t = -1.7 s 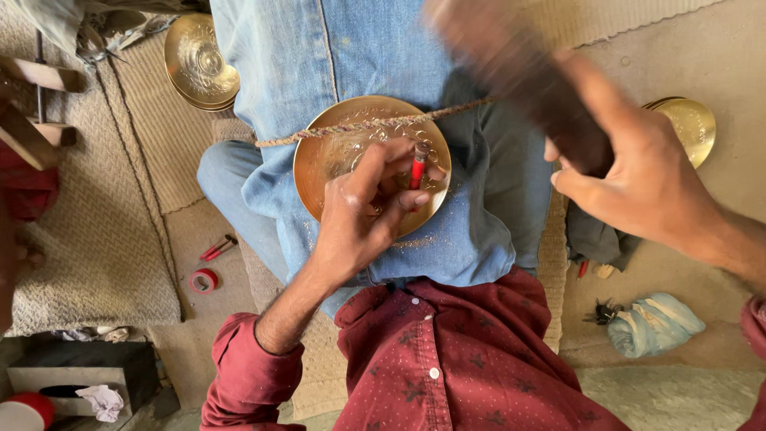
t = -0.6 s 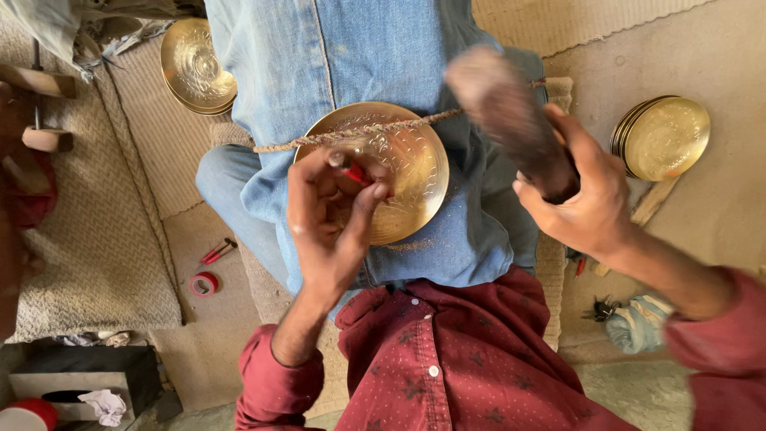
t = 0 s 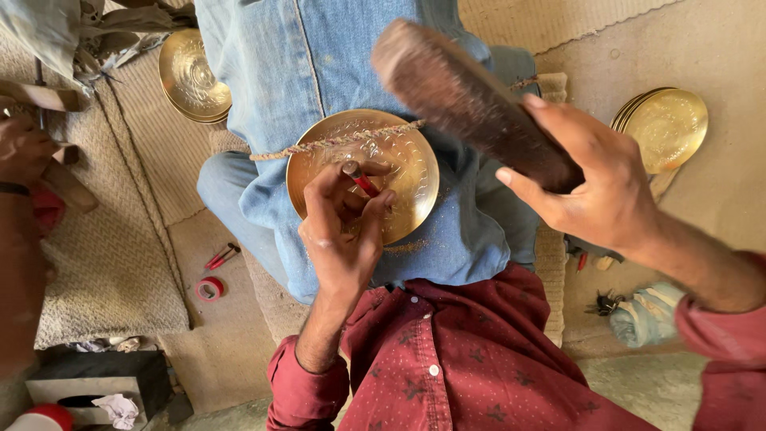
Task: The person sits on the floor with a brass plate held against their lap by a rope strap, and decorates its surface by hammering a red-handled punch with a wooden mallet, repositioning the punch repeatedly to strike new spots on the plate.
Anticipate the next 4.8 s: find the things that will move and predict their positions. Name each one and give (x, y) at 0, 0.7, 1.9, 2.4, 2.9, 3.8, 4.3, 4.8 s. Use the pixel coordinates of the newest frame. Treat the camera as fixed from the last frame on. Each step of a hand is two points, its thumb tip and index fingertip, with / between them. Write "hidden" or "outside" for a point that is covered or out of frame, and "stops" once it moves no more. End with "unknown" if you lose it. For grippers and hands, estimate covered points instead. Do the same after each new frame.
dark wooden mallet: (493, 117) (465, 131) (455, 74) (515, 65) (438, 117) (475, 130) (456, 71) (476, 127)
left hand: (384, 195)/(346, 168) (385, 194)/(353, 164) (384, 193)/(350, 166) (377, 193)/(345, 162) (378, 191)/(348, 161) (378, 193)/(352, 163) (375, 191)/(343, 164) (365, 195)/(332, 169)
right hand: (504, 179)/(528, 98) (532, 147)/(421, 100) (526, 128)/(444, 29) (537, 127)/(446, 49) (533, 143)/(420, 97) (533, 148)/(432, 69) (523, 126)/(467, 24) (539, 123)/(420, 93)

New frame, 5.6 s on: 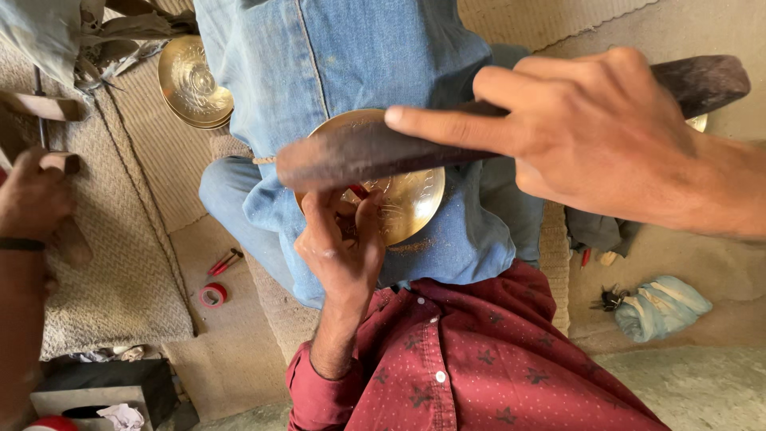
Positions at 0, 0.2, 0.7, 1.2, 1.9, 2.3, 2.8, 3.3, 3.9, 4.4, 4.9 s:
dark wooden mallet: (491, 129) (490, 128) (434, 106) (485, 127) (460, 134) (565, 113) (457, 77) (433, 101) (441, 93) (474, 121) (442, 106)
red-handled metal punch: (359, 192) (358, 191) (359, 186) (362, 190) (325, 193) (360, 169) (372, 177) stops
left hand: (369, 196)/(334, 173) (370, 195)/(336, 174) (372, 198)/(339, 172) (374, 195)/(341, 174) (348, 194)/(299, 183) (381, 176)/(340, 154) (393, 183)/(358, 160) stops
right hand: (529, 144)/(403, 87) (527, 144)/(406, 85) (515, 144)/(403, 63) (532, 145)/(416, 84) (521, 136)/(429, 88) (494, 173)/(508, 150) (493, 152)/(502, 48) (525, 128)/(414, 46) (549, 121)/(431, 37) (549, 121)/(419, 80) (545, 135)/(435, 55)

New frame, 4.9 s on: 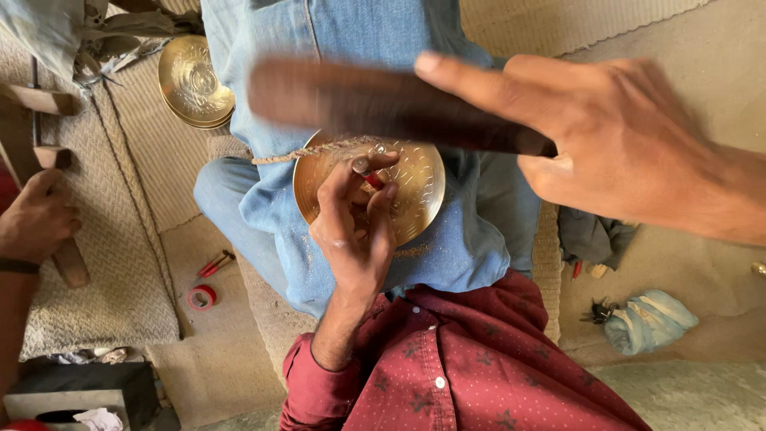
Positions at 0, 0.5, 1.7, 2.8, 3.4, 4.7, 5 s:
dark wooden mallet: (443, 114) (485, 129) (736, 176) (584, 162) (606, 155) (594, 163) (599, 160)
red-handled metal punch: (372, 178) (361, 183) (465, 184) stops
left hand: (385, 190)/(357, 165) (379, 187)/(347, 173) (458, 206)/(482, 161) (456, 205)/(484, 162) (462, 205)/(486, 164) (461, 204)/(487, 165) (462, 207)/(479, 165)
right hand: (543, 147)/(438, 64) (544, 137)/(431, 91) (643, 213)/outside (638, 189)/(626, 146) (646, 172)/(652, 134) (649, 194)/(649, 138) (645, 195)/(656, 132)

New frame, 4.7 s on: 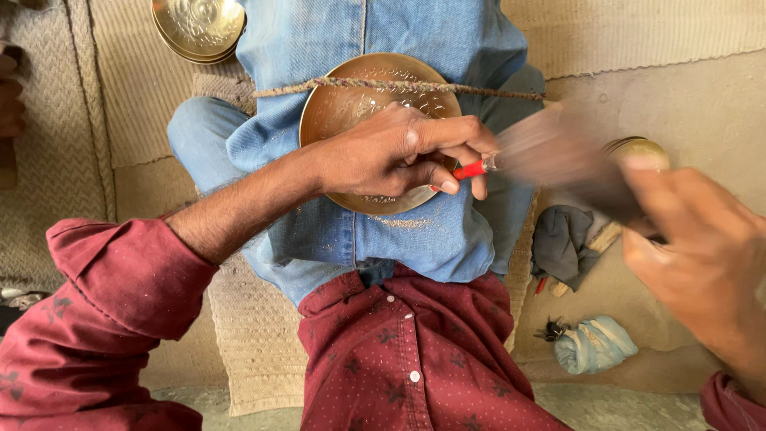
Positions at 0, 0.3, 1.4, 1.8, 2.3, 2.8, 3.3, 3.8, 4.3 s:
dark wooden mallet: (586, 177) (593, 174) (651, 143) (643, 147) (587, 178) (712, 163) (579, 170) (517, 254) hidden
red-handled metal punch: (470, 170) (470, 166) (472, 163) (473, 164) (468, 170) (469, 166) (215, 179) (266, 149) (279, 118)
left hand: (461, 189)/(497, 151) (461, 191)/(488, 151) (462, 184)/(489, 148) (461, 186)/(490, 148) (456, 188)/(484, 161) (460, 189)/(489, 151) (239, 160)/(210, 162) (251, 160)/(251, 127) (274, 151)/(269, 114)
right hand: (629, 217)/(645, 159) (625, 217)/(653, 153) (618, 200)/(658, 134) (622, 213)/(682, 130) (633, 212)/(648, 136) (626, 206)/(654, 177) (534, 179)/(577, 141) (486, 218)/(498, 196) (505, 221)/(512, 195)

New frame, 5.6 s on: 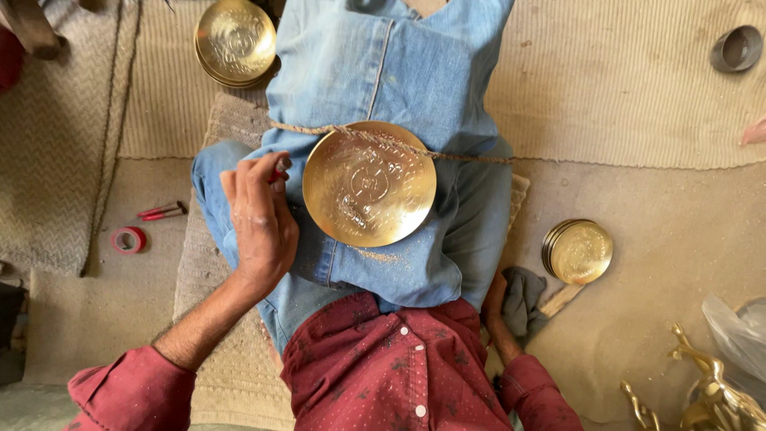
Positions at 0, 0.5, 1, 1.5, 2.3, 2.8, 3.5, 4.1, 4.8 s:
dark wooden mallet: hidden (497, 287) (495, 326) hidden hidden hidden (522, 236) (556, 181) (554, 145)
red-handled metal punch: (279, 171) (277, 170) (342, 120) (347, 122) (333, 134) (304, 127) (389, 175) (388, 179) (397, 184)
braided rope strap: (393, 144) (393, 144) (423, 127) (438, 125) (402, 139) (404, 147) (391, 150) stops
left hand: (276, 177)/(281, 154) (290, 162)/(287, 139) (379, 99)/(390, 75) (391, 101)/(387, 72) (336, 132)/(335, 116) (310, 138)/(305, 100) (402, 193)/(391, 159) (396, 199)/(384, 152) (401, 200)/(397, 161)
right hand: (468, 261)/(481, 241) (485, 235)/(500, 206) (473, 145)/(478, 128) (524, 171)/(525, 151) (410, 146)/(426, 129) (477, 155)/(497, 134) (515, 233)/(535, 205) (512, 253)/(538, 194) (532, 184)/(569, 113)

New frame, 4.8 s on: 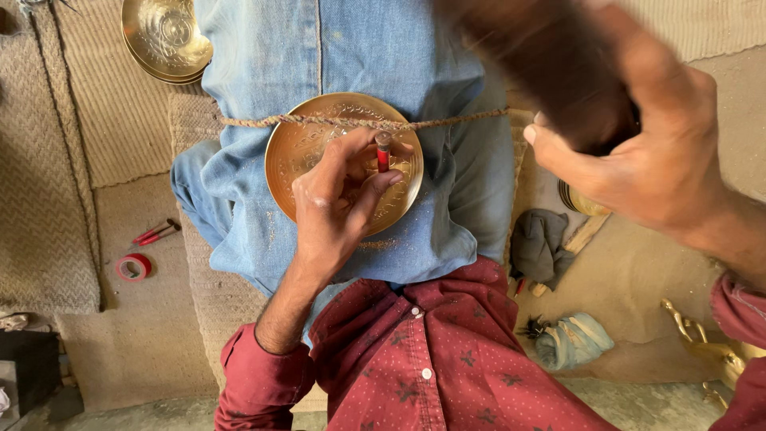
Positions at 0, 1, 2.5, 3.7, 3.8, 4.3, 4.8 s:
dark wooden mallet: (557, 72) (503, 121) (491, 133) (483, 113) (541, 76) (470, 105) (487, 98)
right hand: (536, 126)/(570, 31) (554, 152)/(491, 74) (532, 152)/(463, 100) (536, 156)/(506, 69) (536, 150)/(555, 21) (524, 161)/(498, 88) (526, 171)/(519, 62)

